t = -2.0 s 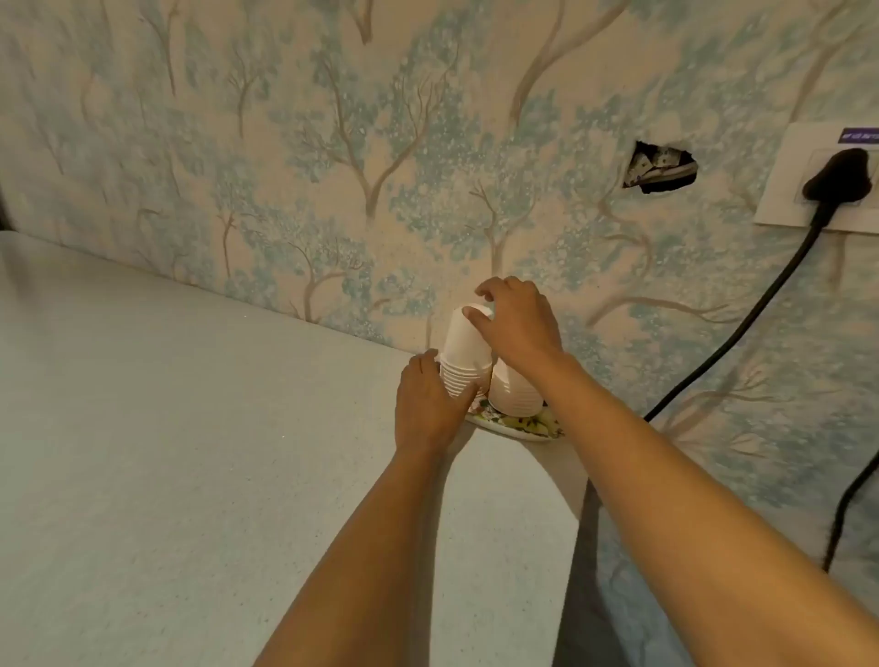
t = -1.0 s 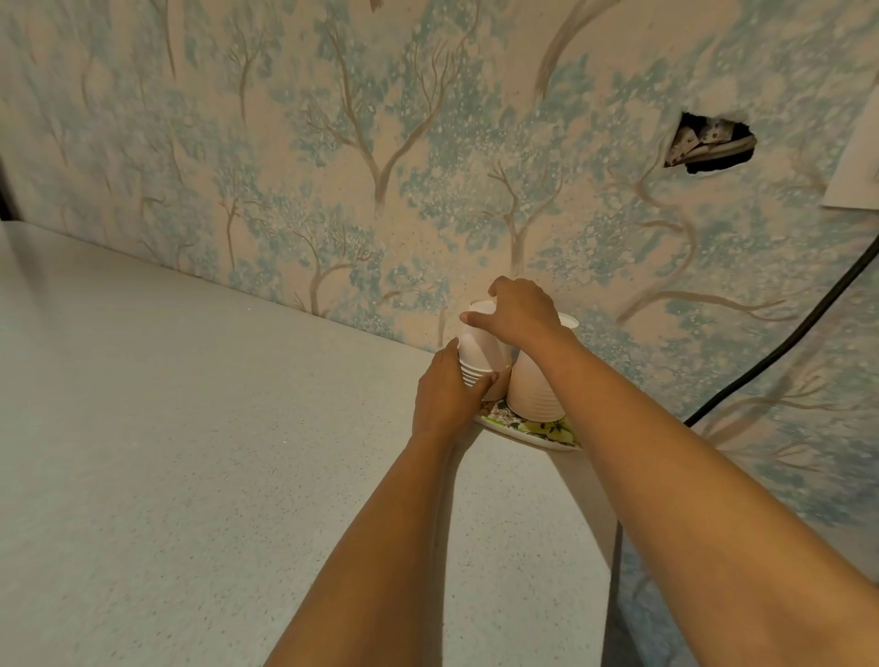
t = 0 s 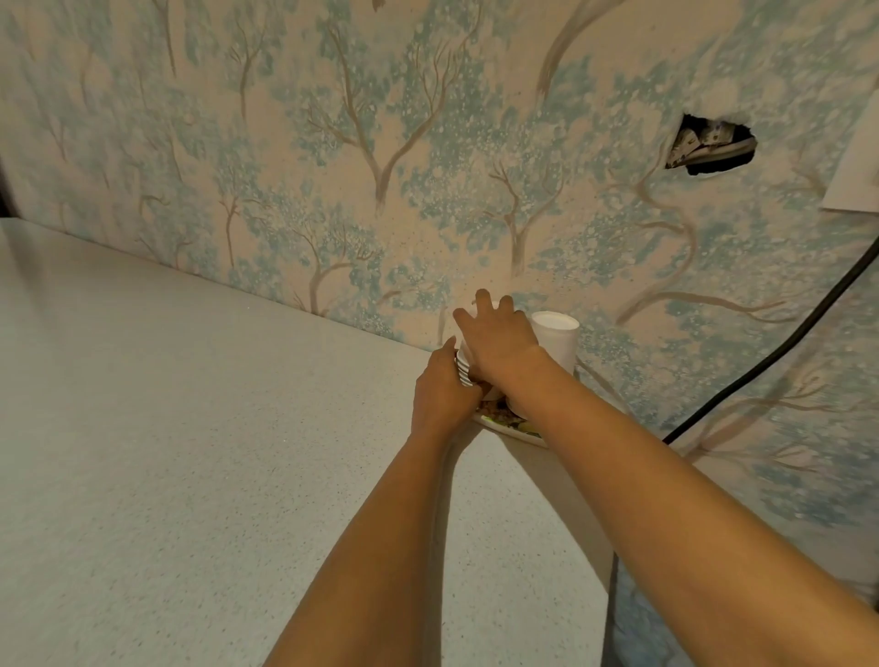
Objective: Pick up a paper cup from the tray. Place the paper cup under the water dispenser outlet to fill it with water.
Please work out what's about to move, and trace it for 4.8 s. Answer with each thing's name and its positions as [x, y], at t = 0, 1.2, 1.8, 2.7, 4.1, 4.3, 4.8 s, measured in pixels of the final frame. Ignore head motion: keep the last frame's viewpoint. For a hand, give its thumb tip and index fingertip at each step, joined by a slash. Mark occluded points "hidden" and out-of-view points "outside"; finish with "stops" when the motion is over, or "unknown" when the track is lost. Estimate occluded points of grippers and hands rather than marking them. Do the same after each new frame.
white paper cup: [475, 337] [483, 331] [488, 285] [534, 265] [613, 430] [662, 585] hidden
left hand: [490, 370]/[458, 339] [482, 370]/[469, 346] [499, 371]/[469, 337] [485, 300]/[475, 283] [610, 414]/[561, 348] [657, 601]/[647, 481] unknown
right hand: [478, 346]/[463, 306] [480, 339]/[469, 305] [473, 313]/[493, 252] [554, 226]/[544, 255] [575, 490]/[641, 377] [586, 635]/[679, 466] unknown

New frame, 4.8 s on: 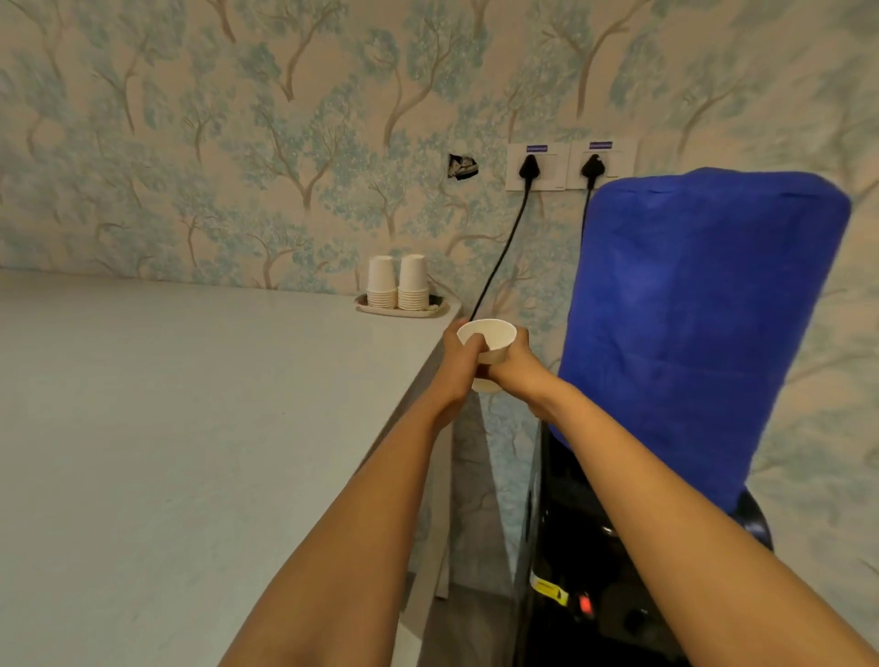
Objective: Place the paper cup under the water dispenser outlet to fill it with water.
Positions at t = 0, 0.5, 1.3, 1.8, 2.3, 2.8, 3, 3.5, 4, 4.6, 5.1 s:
white paper cup: [486, 351] [615, 424] [677, 603] outside outside [625, 661] stops
left hand: [473, 337]/[467, 319] [648, 436]/[593, 391] [712, 637]/[656, 563] outside/[651, 650] outside/[626, 664] outside/[622, 646] [650, 666]/[628, 645] stops
right hand: [462, 362]/[501, 326] [599, 451]/[626, 398] [674, 648]/[672, 580] outside outside outside/[651, 618] outside/[652, 624] outside/[650, 618] [652, 658]/[645, 603] stops

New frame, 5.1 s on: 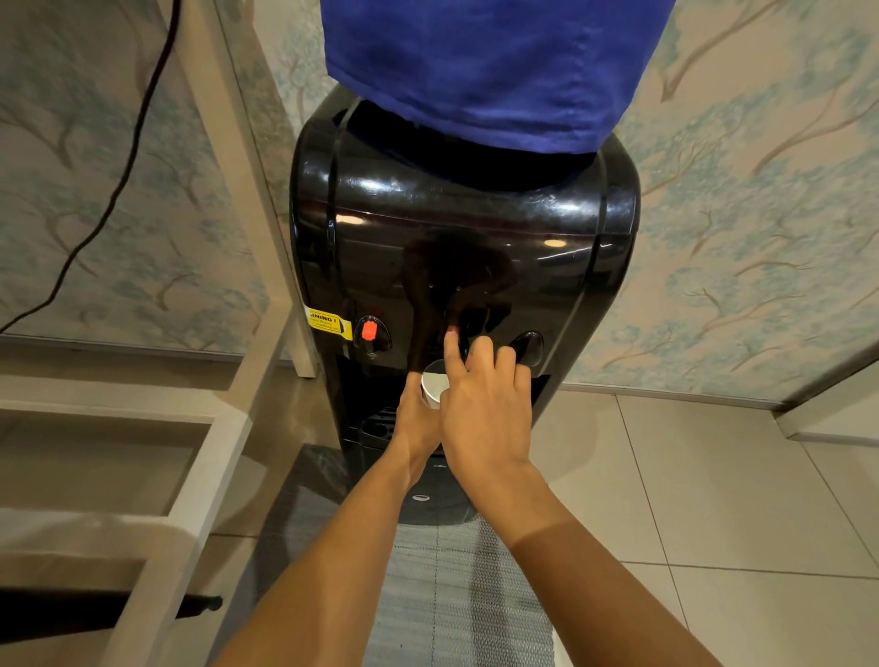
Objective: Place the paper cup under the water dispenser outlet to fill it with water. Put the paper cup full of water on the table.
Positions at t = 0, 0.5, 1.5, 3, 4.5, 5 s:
white paper cup: [435, 386] [436, 387] [436, 388] [425, 417] [102, 177] outside
left hand: [464, 386]/[447, 377] [466, 384]/[448, 378] [467, 390]/[447, 379] [451, 444]/[420, 387] [112, 197]/[76, 110] outside
right hand: [459, 377]/[459, 319] [462, 378]/[459, 320] [462, 377]/[460, 318] [409, 465]/[440, 400] [58, 225]/[144, 122] outside

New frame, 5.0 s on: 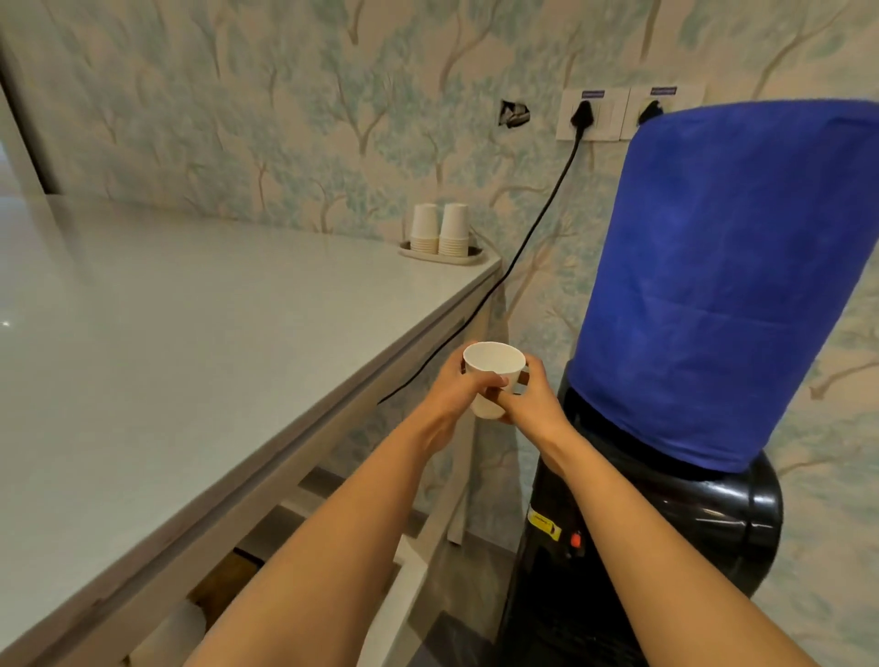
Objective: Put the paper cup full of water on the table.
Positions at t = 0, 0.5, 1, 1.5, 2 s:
white paper cup: [493, 375] [456, 311] [376, 260] [309, 269] [306, 290]
left hand: [504, 381]/[491, 348] [465, 310]/[463, 289] [383, 248]/[380, 230] [316, 259]/[308, 245] [314, 280]/[301, 269]
right hand: [481, 386]/[510, 348] [452, 314]/[475, 283] [363, 254]/[394, 232] [297, 267]/[324, 244] [294, 288]/[319, 268]

